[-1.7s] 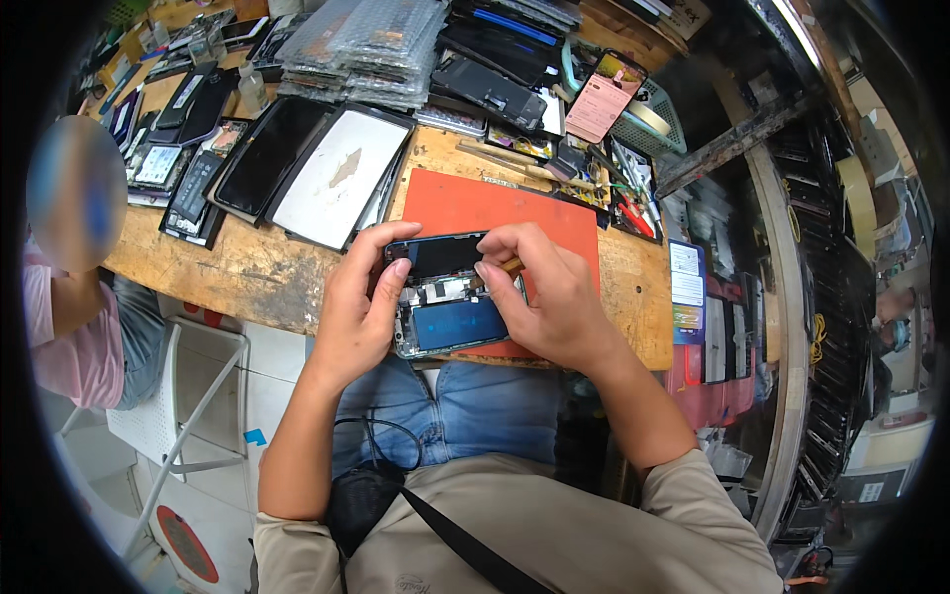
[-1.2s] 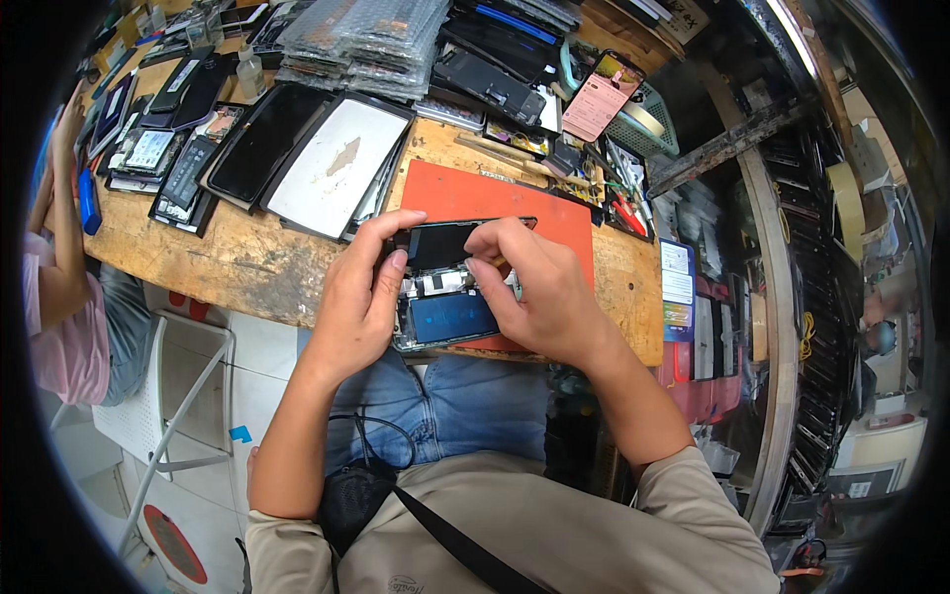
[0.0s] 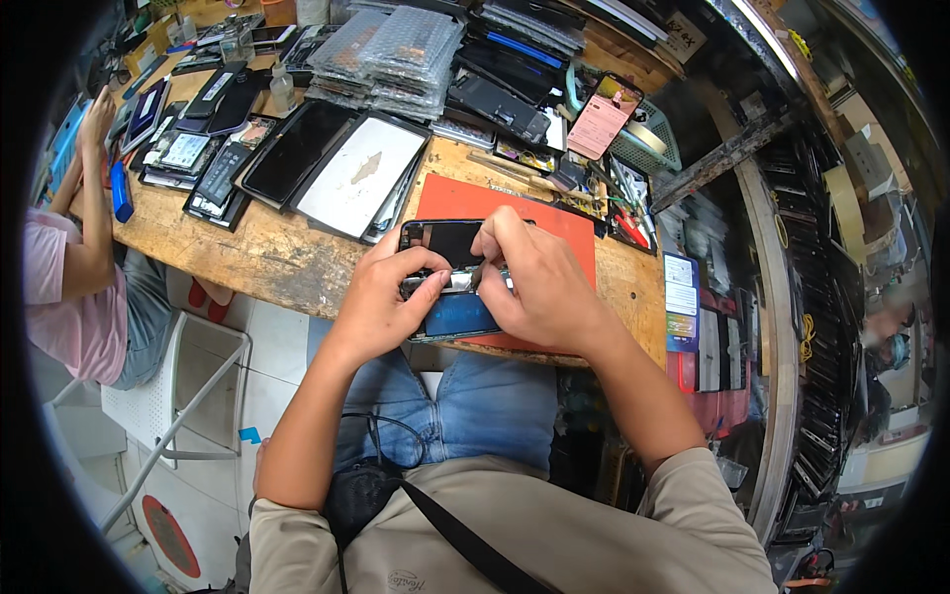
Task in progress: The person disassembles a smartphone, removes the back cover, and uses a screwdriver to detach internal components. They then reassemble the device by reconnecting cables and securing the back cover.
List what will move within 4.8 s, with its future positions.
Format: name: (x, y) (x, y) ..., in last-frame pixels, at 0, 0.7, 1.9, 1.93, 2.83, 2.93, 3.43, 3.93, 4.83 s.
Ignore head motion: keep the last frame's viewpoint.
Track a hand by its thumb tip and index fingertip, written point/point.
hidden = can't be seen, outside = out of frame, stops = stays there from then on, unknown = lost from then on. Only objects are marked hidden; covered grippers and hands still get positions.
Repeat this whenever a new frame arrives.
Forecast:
right hand: (499, 274)/(493, 249) (472, 255)/(491, 249) (484, 258)/(498, 241) (483, 255)/(498, 240) (478, 251)/(490, 242) (479, 252)/(489, 241) (482, 252)/(495, 242) (481, 251)/(494, 241) (499, 264)/(499, 240)

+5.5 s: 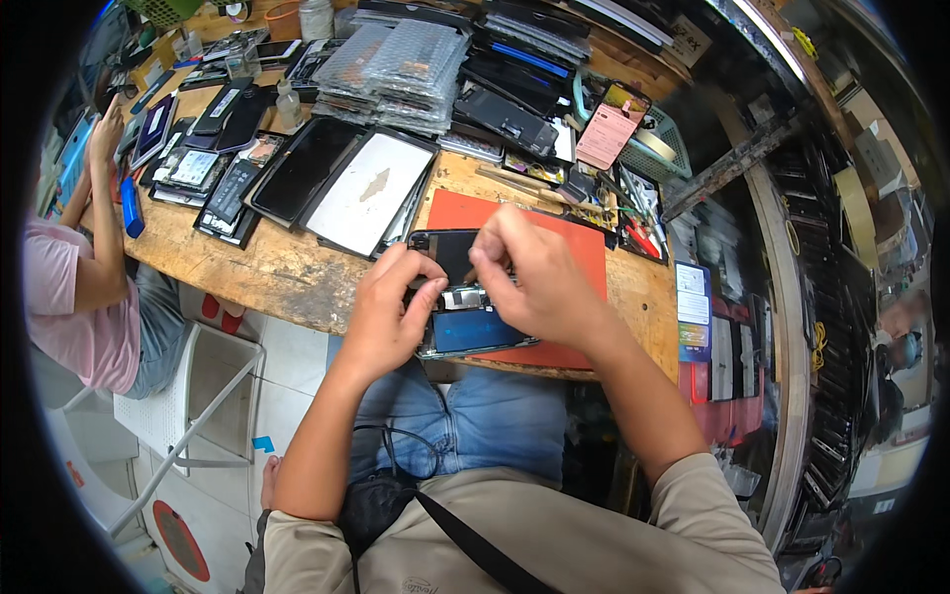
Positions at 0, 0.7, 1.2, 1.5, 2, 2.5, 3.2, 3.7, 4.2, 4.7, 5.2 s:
opened smartphone with hinged screen: (466, 296) (450, 302) (444, 303) (455, 297) (464, 296) (455, 298) (454, 297) (446, 303) (467, 294) (478, 289) (480, 291)
small brass-colored screwdriver: (472, 276) (467, 276) (464, 276) (462, 276) (468, 277) hidden hidden hidden hidden (494, 270) (484, 266)
right hand: (481, 259)/(493, 245) (449, 281)/(461, 265) (465, 284)/(457, 266) (479, 281)/(474, 256) (470, 264)/(490, 251) (458, 276)/(476, 267) (459, 278)/(474, 269) (466, 305)/(458, 288) (493, 294)/(478, 264) (508, 279)/(510, 259) (504, 258)/(523, 245)

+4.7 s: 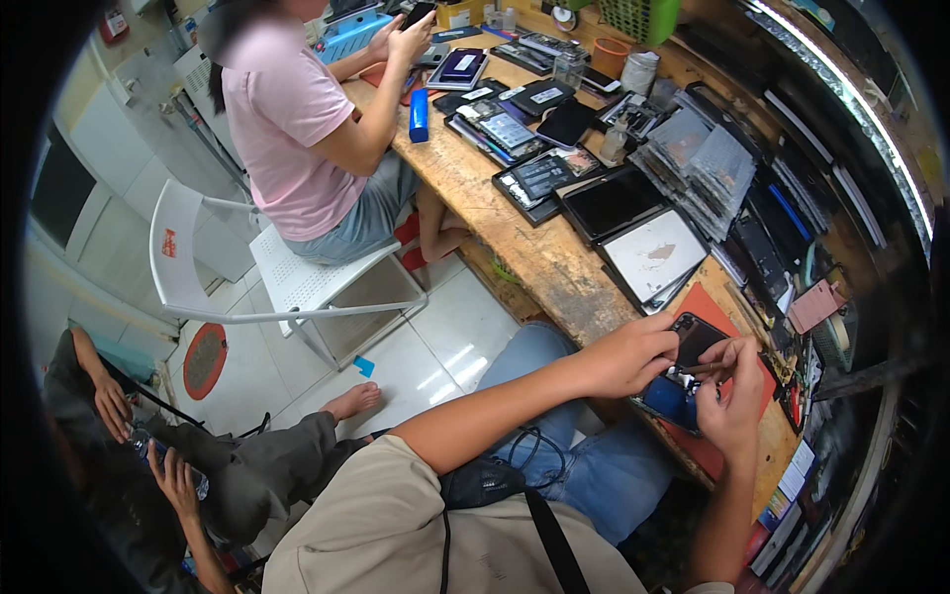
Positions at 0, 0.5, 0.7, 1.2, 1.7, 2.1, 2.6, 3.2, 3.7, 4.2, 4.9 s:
opened smartphone with hinged screen: (683, 374) (685, 376) (673, 372) (674, 373) (673, 376) (665, 375) (663, 374) (672, 378) (675, 368) stops
small brass-colored screwdriver: (707, 367) (705, 360) (689, 357) (705, 362) (733, 376) hidden hidden hidden hidden hidden hidden
left hand: (666, 365)/(667, 359) (664, 367)/(664, 360) (651, 367)/(650, 360) (651, 365)/(652, 358) (645, 362)/(645, 357) (638, 246)/(638, 243) (620, 247)/(627, 243) (662, 353)/(670, 352) (652, 400)/(648, 394) (654, 394)/(657, 388) (659, 399)/(657, 391)
right hand: (710, 379)/(724, 365) (719, 362)/(739, 360) (705, 361)/(721, 349) (724, 356)/(733, 353) (707, 370)/(713, 373) (701, 372)/(705, 373) (702, 368)/(704, 370) (705, 369)/(707, 370) stops

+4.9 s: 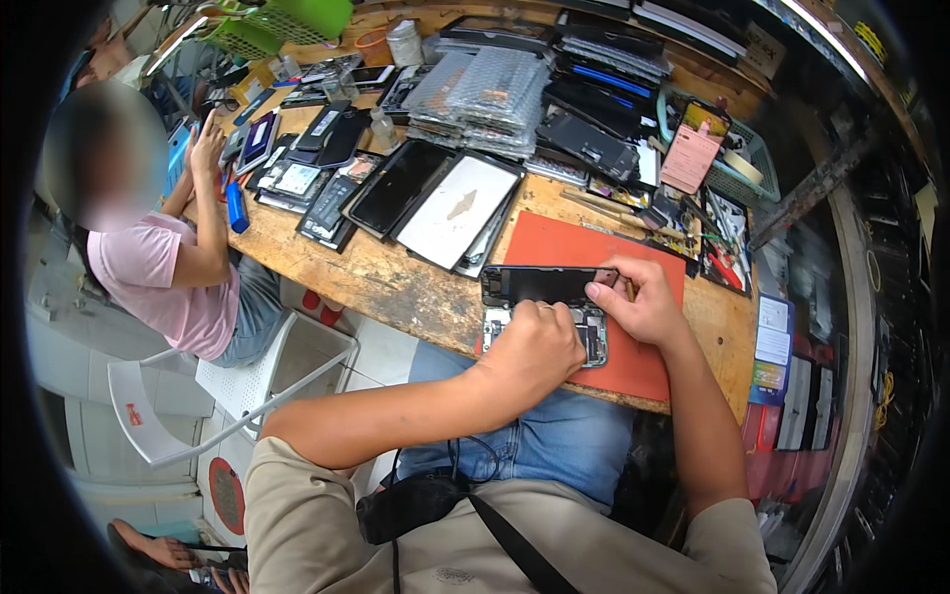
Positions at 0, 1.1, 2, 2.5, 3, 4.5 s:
opened smartphone with hinged screen: (549, 303) (543, 302) (545, 293) (546, 295) (534, 312) (537, 320)
left hand: (542, 344)/(535, 339) (513, 316)/(506, 245) (507, 315)/(513, 253) (505, 312)/(512, 254) (503, 308)/(510, 250) (493, 301)/(505, 274)
right hand: (588, 292)/(595, 288) (530, 330)/(544, 336) (523, 330)/(535, 331) (526, 329)/(543, 334) (557, 312)/(571, 314) (572, 341)/(576, 335)

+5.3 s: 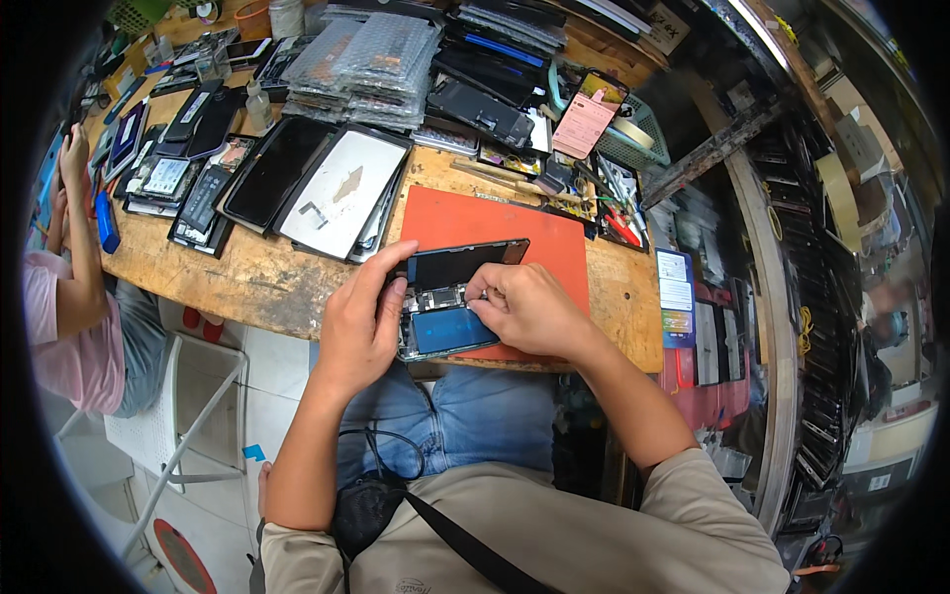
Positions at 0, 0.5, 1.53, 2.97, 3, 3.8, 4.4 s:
opened smartphone with hinged screen: (448, 298) (448, 297) (455, 298) (441, 295) (439, 293) (425, 297) (438, 294)
right hand: (479, 306)/(477, 301) (480, 304)/(478, 296) (509, 297)/(511, 293) (460, 307)/(459, 302) (460, 304)/(458, 301) (459, 298)/(457, 290) (454, 311)/(457, 303)

